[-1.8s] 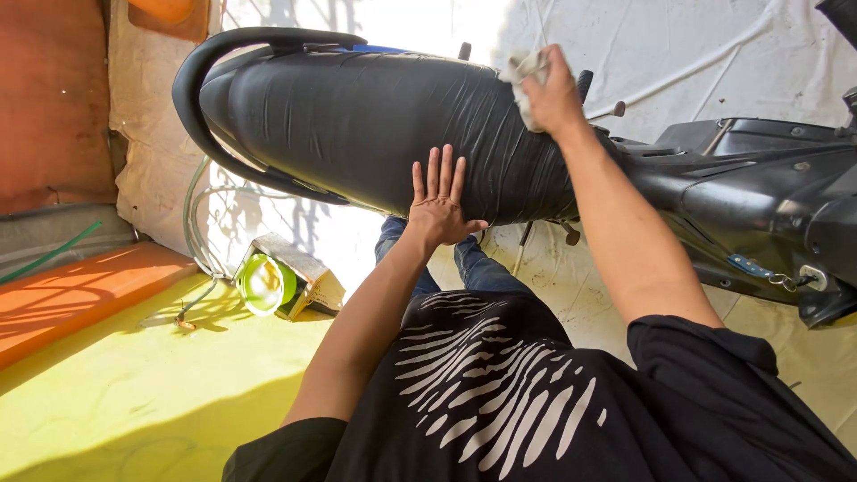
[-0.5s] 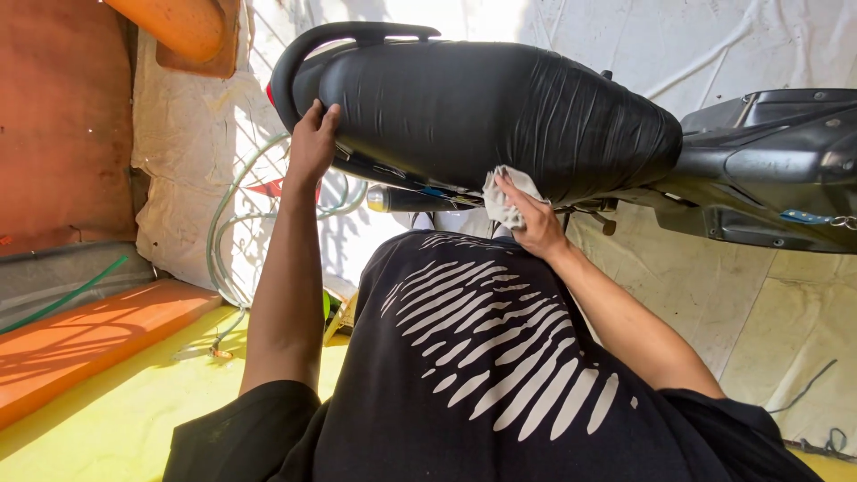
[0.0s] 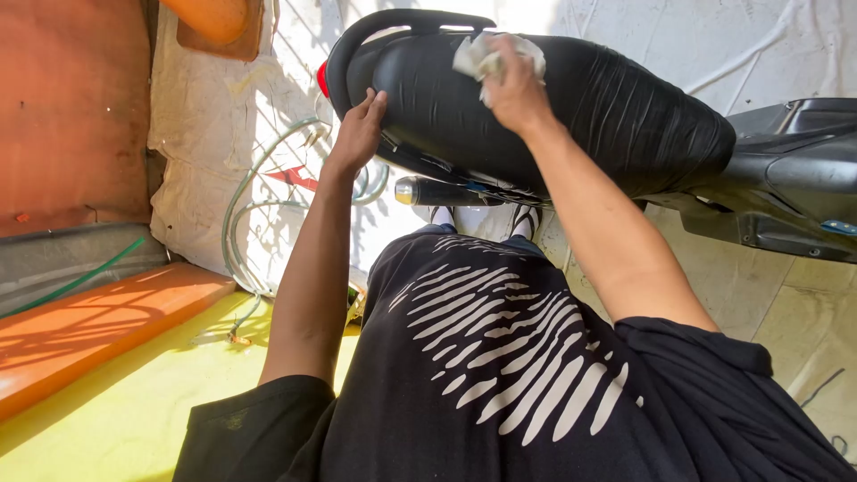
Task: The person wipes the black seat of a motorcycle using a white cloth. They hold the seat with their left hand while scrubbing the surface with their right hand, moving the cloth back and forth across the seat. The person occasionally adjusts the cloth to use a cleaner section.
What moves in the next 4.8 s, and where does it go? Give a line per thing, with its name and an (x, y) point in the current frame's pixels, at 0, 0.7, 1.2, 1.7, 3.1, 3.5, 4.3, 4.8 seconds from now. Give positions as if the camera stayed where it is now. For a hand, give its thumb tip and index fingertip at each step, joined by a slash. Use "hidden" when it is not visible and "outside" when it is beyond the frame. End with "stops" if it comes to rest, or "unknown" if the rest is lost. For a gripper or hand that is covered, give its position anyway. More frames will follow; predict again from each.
white cloth: (493, 59) (569, 178) (418, 91) (606, 196) (457, 65) (513, 103) (480, 177) (475, 26)
left hand: (381, 97)/(374, 98) (373, 85)/(368, 90) (355, 80)/(370, 94) (365, 75)/(371, 90) (371, 85)/(364, 83) (379, 87)/(371, 83) (379, 83)/(370, 83) (364, 90)/(358, 89)
right hand: (494, 79)/(490, 49) (576, 175)/(566, 154) (411, 129)/(404, 130) (600, 214)/(592, 213) (454, 92)/(445, 63) (522, 89)/(529, 69) (498, 162)/(494, 155) (466, 44)/(474, 33)

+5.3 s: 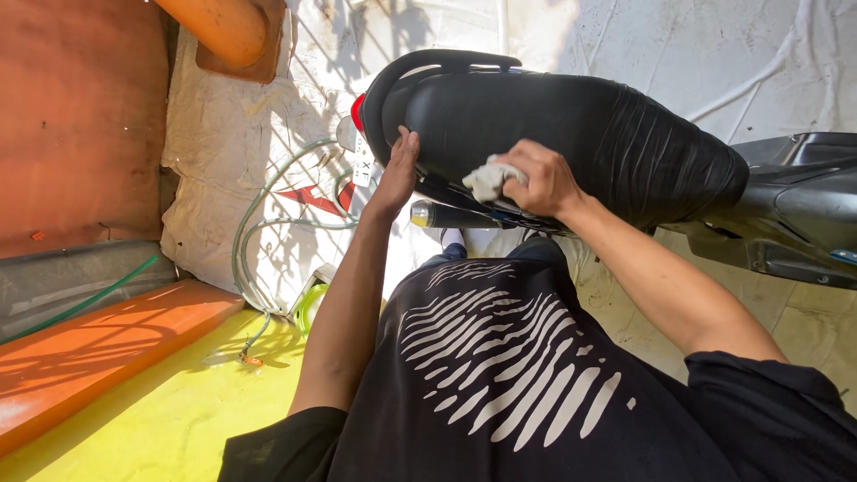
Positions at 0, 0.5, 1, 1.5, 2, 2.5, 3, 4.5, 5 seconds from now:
white cloth: (493, 179) (475, 160) (697, 220) (718, 165) (576, 110) (519, 65) (460, 97) (600, 160) (595, 57)
left hand: (416, 137)/(408, 131) (415, 130)/(414, 128) (433, 140)/(399, 130) (603, 193)/(602, 153) (418, 132)/(382, 104) (412, 132)/(381, 107) (418, 130)/(391, 108) (556, 137)/(536, 90) (567, 135)/(533, 94)
right hand: (508, 177)/(499, 168) (476, 175)/(465, 171) (684, 234)/(676, 227) (749, 144)/(737, 137) (562, 132)/(571, 108) (523, 80)/(520, 75) (456, 139)/(447, 112) (596, 167)/(593, 150) (597, 58)/(590, 44)

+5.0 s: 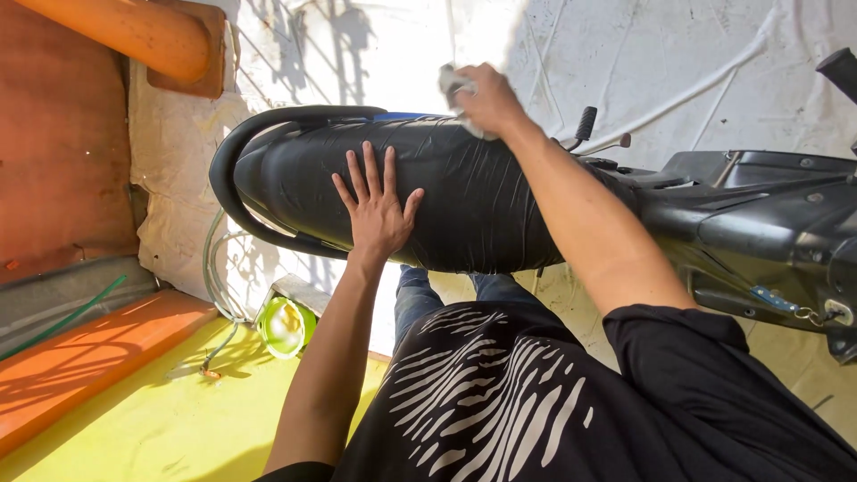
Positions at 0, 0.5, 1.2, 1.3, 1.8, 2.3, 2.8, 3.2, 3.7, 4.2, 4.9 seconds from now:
white cloth: (461, 98) (601, 160) (548, 176) (515, 205) (478, 266) (477, 264) (393, 253) (428, 184) (420, 112) (336, 231) (358, 234)
left hand: (420, 189)/(385, 150) (423, 192)/(387, 152) (422, 212)/(391, 172) (424, 217)/(396, 176) (416, 236)/(415, 202) (407, 243)/(413, 207) (357, 207)/(386, 191) (302, 192)/(291, 172) (286, 190)/(275, 163) (268, 184)/(271, 163) (260, 180)/(260, 157)
right hand: (461, 101)/(457, 84) (599, 160)/(606, 165) (531, 187)/(531, 171) (500, 219)/(498, 204) (497, 264)/(501, 262) (485, 260)/(499, 252) (397, 255)/(384, 247) (421, 207)/(418, 174) (424, 121)/(433, 84) (346, 215)/(334, 215) (366, 243)/(363, 244)

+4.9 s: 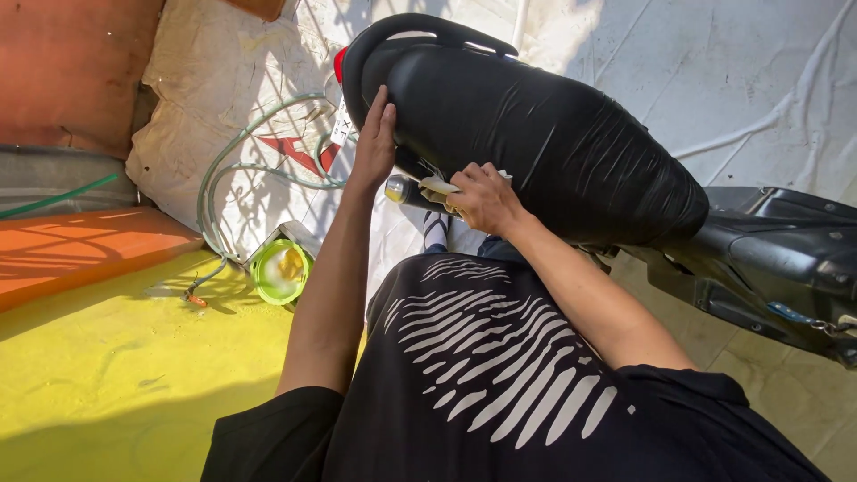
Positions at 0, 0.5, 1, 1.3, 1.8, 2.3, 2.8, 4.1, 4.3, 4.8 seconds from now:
white cloth: (449, 191) (693, 275) (706, 237) (696, 191) (638, 146) (724, 194) (699, 194) (566, 160) (551, 159) (631, 144)
left hand: (391, 109)/(385, 88) (476, 152)/(467, 108) (558, 222)/(583, 179) (567, 222)/(590, 175) (578, 229)/(596, 180) (705, 208)/(689, 161) (692, 156)/(694, 167) (507, 132)/(503, 141) (509, 144)/(503, 143) (579, 76)/(570, 79)
right hand: (454, 202)/(451, 202) (714, 279)/(717, 269) (716, 234)/(740, 224) (673, 189)/(715, 177) (612, 170)/(623, 143) (783, 177)/(718, 161) (728, 214)/(723, 201) (671, 184)/(638, 176) (573, 192)/(580, 194) (740, 150)/(753, 143)

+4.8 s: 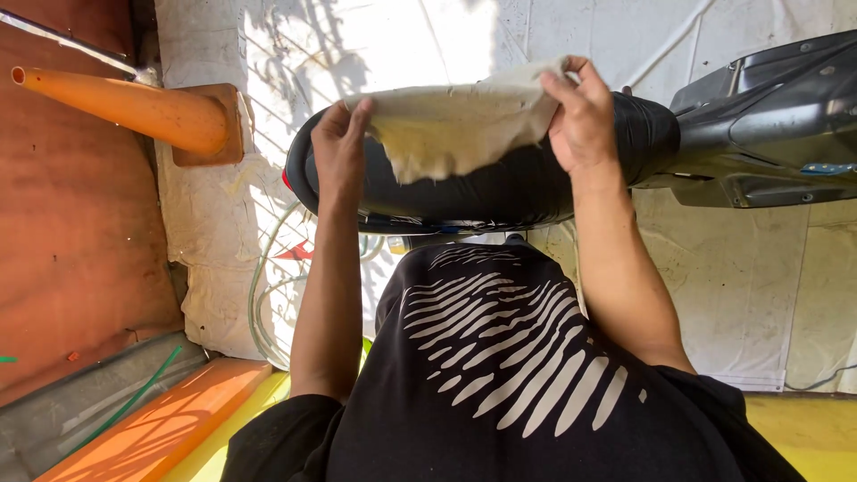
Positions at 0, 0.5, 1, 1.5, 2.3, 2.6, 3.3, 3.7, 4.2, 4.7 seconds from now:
white cloth: (455, 127) (459, 144) (453, 168) (456, 172) (459, 145) (466, 147) (389, 147) (488, 122) (517, 76) (337, 166)
left hand: (368, 106)/(376, 107) (394, 165)/(383, 165) (386, 202)/(380, 206) (388, 215)/(377, 223) (413, 166)/(390, 142) (406, 166)/(396, 148) (338, 169)/(328, 161) (336, 171)/(323, 162) (345, 181)/(335, 178) (293, 182)/(319, 177)
right hand: (547, 82)/(560, 69) (541, 176)/(541, 152) (530, 189)/(523, 177) (527, 216)/(523, 211) (478, 159)/(504, 125) (499, 146)/(546, 123) (386, 191)/(373, 148) (509, 136)/(498, 115) (523, 81)/(514, 72) (350, 189)/(323, 188)

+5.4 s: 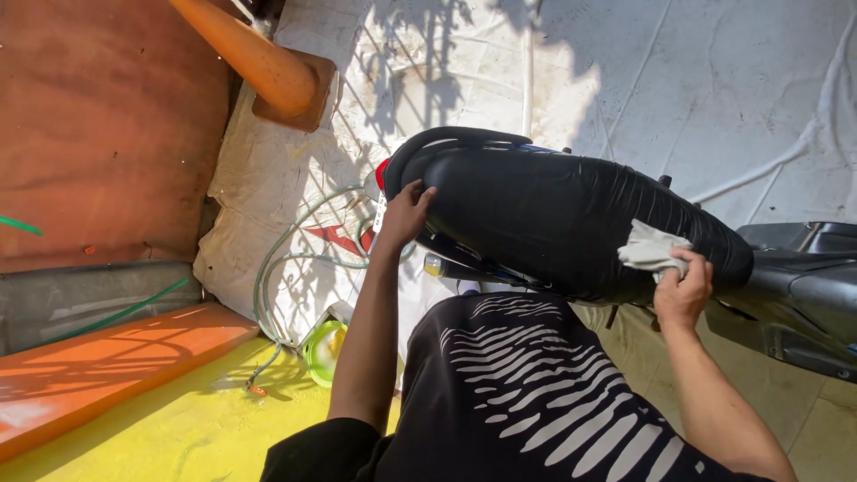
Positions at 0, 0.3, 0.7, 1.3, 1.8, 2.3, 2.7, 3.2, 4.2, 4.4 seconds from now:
white cloth: (653, 249) (658, 189) (464, 195) (680, 241) (577, 152) (516, 233) (694, 196) (612, 159) (551, 133) (482, 149)
left hand: (433, 190)/(419, 186) (430, 189)/(424, 187) (435, 189)/(429, 185) (438, 187)/(433, 183) (433, 184)/(428, 178) (431, 183)/(423, 176) (435, 184)/(422, 175) (424, 183)/(419, 177) (416, 189)/(413, 180) (405, 185)/(408, 178)
right hand: (678, 271)/(672, 257) (644, 200)/(657, 188) (469, 224)/(467, 197) (673, 250)/(684, 245) (557, 143)/(562, 144) (521, 245)/(497, 233) (692, 219)/(696, 201) (592, 159)/(596, 149) (558, 148)/(548, 131) (468, 150)/(455, 140)

